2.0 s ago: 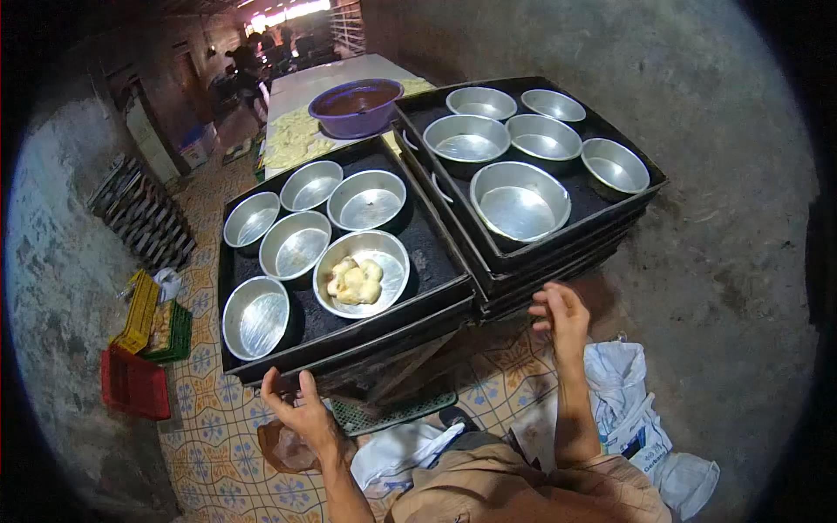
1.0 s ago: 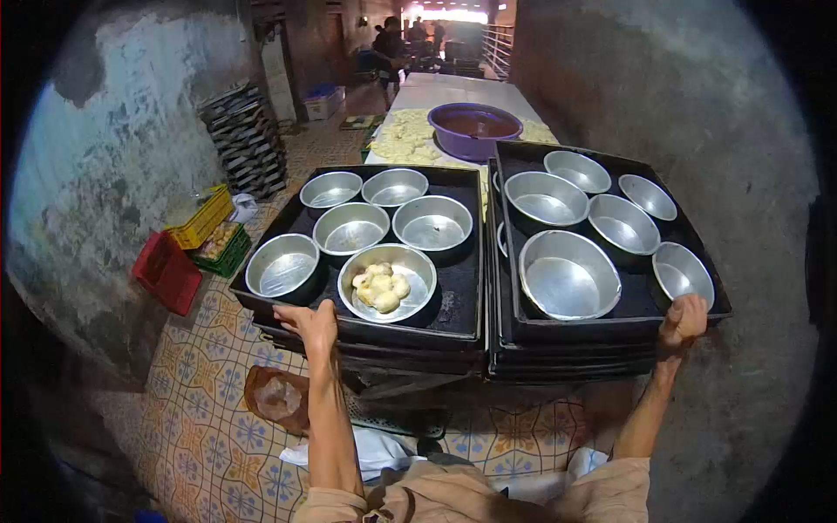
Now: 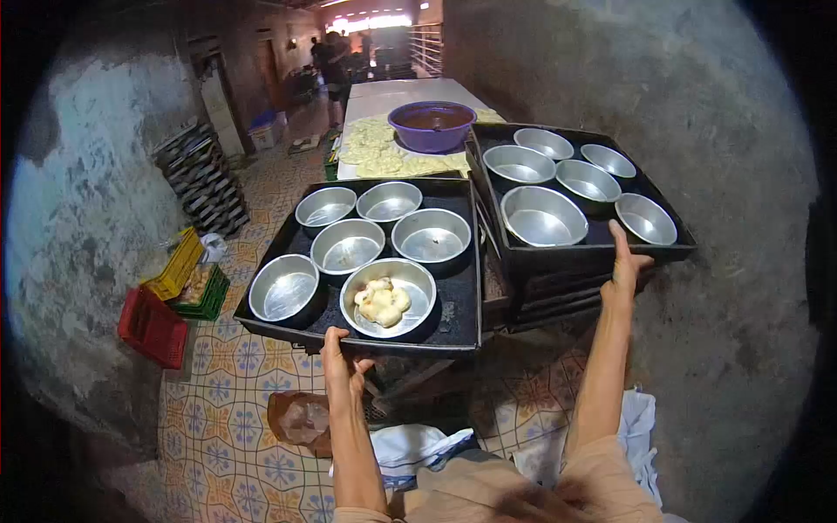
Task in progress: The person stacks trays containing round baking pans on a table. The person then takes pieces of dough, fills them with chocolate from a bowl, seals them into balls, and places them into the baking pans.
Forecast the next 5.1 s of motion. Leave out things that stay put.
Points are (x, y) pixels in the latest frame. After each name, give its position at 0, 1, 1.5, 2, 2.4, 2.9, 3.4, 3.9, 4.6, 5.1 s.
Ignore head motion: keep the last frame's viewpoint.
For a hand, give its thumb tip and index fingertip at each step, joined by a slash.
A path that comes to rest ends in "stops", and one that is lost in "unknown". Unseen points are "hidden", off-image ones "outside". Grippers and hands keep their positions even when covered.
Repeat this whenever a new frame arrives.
black tray of six round pans, one holding dough balls: (369, 261) (284, 291) (252, 349) (247, 352) (275, 316) (303, 283) (330, 259) (515, 162) (568, 168) (571, 161)
black tray of six empty round pans: (575, 194) (527, 175) (460, 172) (452, 193) (451, 189) (448, 188) (398, 209) stops
left hand: (341, 328)/(348, 328) (283, 435)/(283, 426) (284, 489)/(285, 474) (296, 488)/(280, 487) (291, 463)/(278, 457) (313, 438)/(308, 422) (313, 421)/(313, 397) (539, 258)/(532, 258) (506, 182)/(470, 173) (483, 199)/(469, 187)
right hand: (613, 226)/(645, 253) (572, 213)/(593, 214) (482, 199)/(518, 205) (462, 219)/(495, 233) (445, 254)/(476, 215) (454, 234)/(468, 222) (466, 335)/(478, 259) (658, 237)/(646, 198) (675, 211)/(665, 189) (686, 199)/(670, 176)

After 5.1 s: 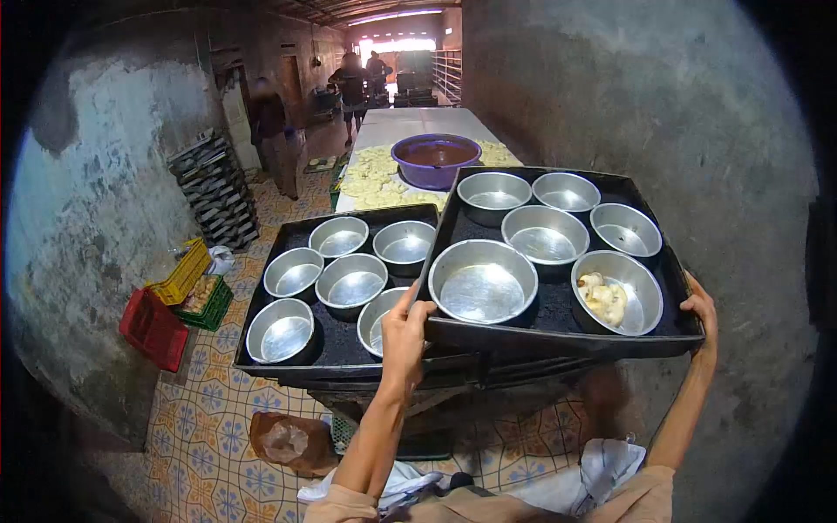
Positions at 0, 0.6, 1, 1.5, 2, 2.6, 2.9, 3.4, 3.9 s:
black tray of six round pans, one holding dough balls: (547, 256) (535, 266) (562, 249) (566, 240) (556, 249) stops
left hand: (426, 305)/(419, 282) (443, 341)/(427, 299) (495, 315)/(474, 281) (528, 301)/(487, 272) (507, 341)/(465, 293) (230, 330)/(242, 329) (239, 354)/(245, 356) (244, 349)/(253, 349) (290, 359)/(277, 336)
right hand: (688, 306)/(676, 268) (682, 312)/(678, 309) (704, 281)/(696, 273) (695, 265)/(692, 268) (690, 263)/(698, 257) (440, 363)/(449, 356) (437, 370)/(442, 371) (444, 369)/(447, 375) (614, 357)/(628, 335)

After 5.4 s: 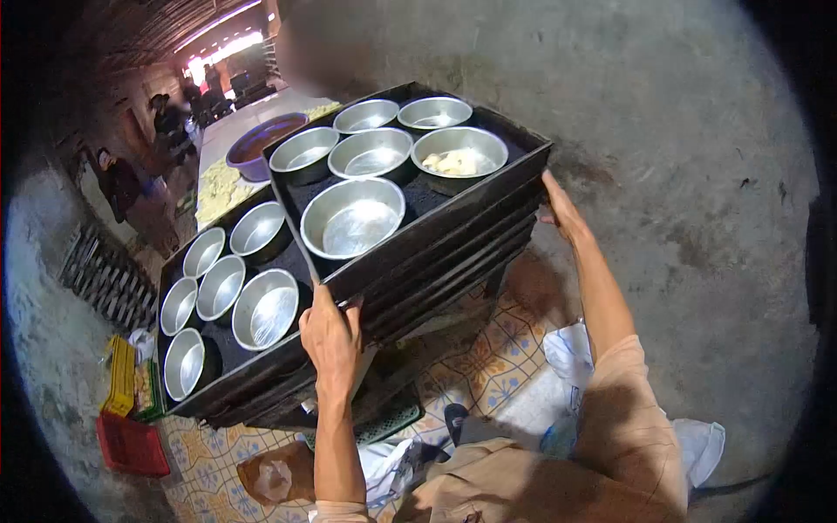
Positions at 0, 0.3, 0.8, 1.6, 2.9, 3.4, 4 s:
left hand: (352, 307)/(320, 276) (360, 311)/(303, 279) (393, 246)/(327, 290) (471, 163)/(454, 177) (456, 89)/(450, 91) (401, 113)/(396, 118) (350, 134)/(343, 135)
right hand: (546, 173)/(546, 175) (564, 166)/(559, 174) (517, 116)/(501, 99) (495, 117)/(495, 123) (354, 144)/(349, 143) (343, 125)/(344, 128) (344, 121)/(345, 124)

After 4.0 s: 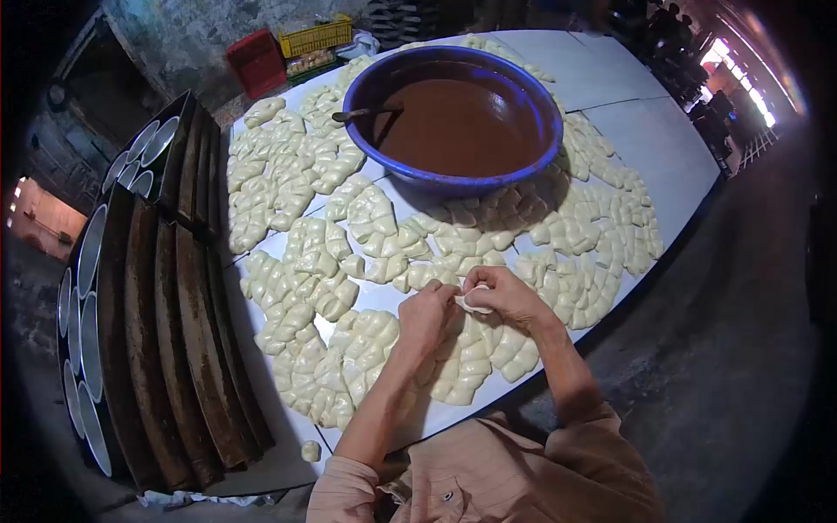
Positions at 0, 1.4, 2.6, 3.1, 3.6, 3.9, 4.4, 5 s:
small piece of pale dough: (476, 301) (474, 187) (486, 154) (454, 179) (437, 184) (432, 180) (428, 233) (425, 284)
left hand: (456, 307)/(455, 290) (491, 245)/(471, 219) (461, 180)/(478, 178) (424, 186)/(427, 184) (437, 179)/(436, 176) (427, 182)/(430, 178) (431, 207)/(440, 205) (367, 280)/(366, 279)
right hand: (469, 295)/(469, 295) (488, 158)/(482, 161) (494, 123)/(484, 130) (467, 188)/(468, 160) (443, 194)/(436, 184) (446, 204)/(443, 181) (433, 187)/(445, 198) (417, 288)/(414, 275)

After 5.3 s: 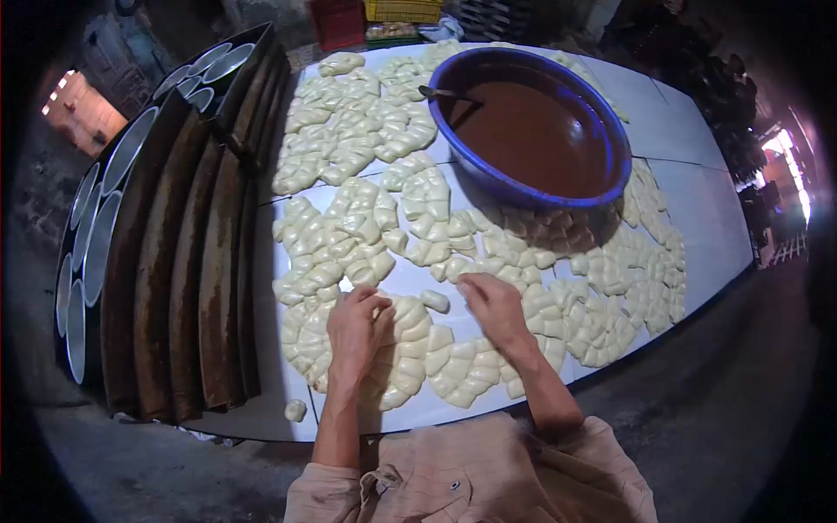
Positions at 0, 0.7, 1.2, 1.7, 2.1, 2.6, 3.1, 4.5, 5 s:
small piece of pale dough: hidden (468, 227) (487, 226) (506, 231) (509, 228) (505, 222) (549, 222) (528, 187) (539, 158)
left hand: (390, 311)/(385, 305) (452, 250)/(437, 216) (469, 244)/(453, 210) (495, 244)/(494, 214) (494, 243)/(497, 210) (492, 236)/(489, 190) (468, 233)/(466, 210) (512, 265)/(506, 248) (514, 223)/(516, 214)
right hand: (469, 285)/(469, 278) (478, 222)/(482, 222) (496, 219)/(498, 222) (510, 230)/(509, 214) (503, 226)/(501, 217) (492, 219)/(496, 212) (556, 214)/(549, 205) (533, 183)/(531, 181) (542, 129)/(537, 135)

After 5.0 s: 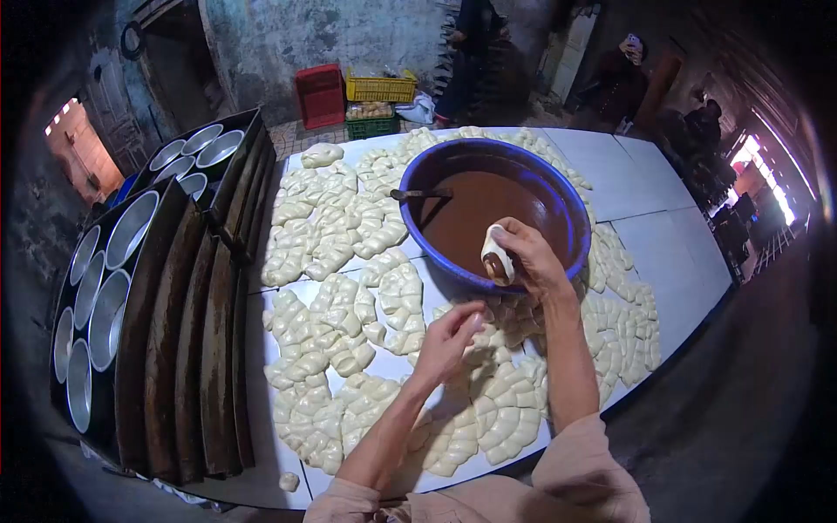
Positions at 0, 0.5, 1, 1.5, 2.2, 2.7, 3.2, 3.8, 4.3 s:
small piece of pale dough: (497, 255) (466, 305) (440, 339) (429, 356) (418, 374) (434, 386) stops
small piece of pale dough: hidden hidden hidden hidden hidden hidden (455, 318) (431, 323) (459, 314)
left hand: (476, 316)/(479, 306) (444, 311)/(449, 302) (435, 324)/(439, 318) (437, 357)/(441, 347) (419, 392)/(403, 359) (436, 416)/(416, 375) (451, 332)/(437, 318) (429, 311)/(430, 323) (455, 326)/(451, 308)
right hand: (496, 232)/(492, 236) (470, 321)/(478, 290) (446, 361)/(443, 344) (439, 343)/(448, 342) (423, 374)/(420, 366) (447, 342)/(452, 334) (466, 302)/(467, 312) (435, 335)/(432, 302) (468, 304)/(459, 300)

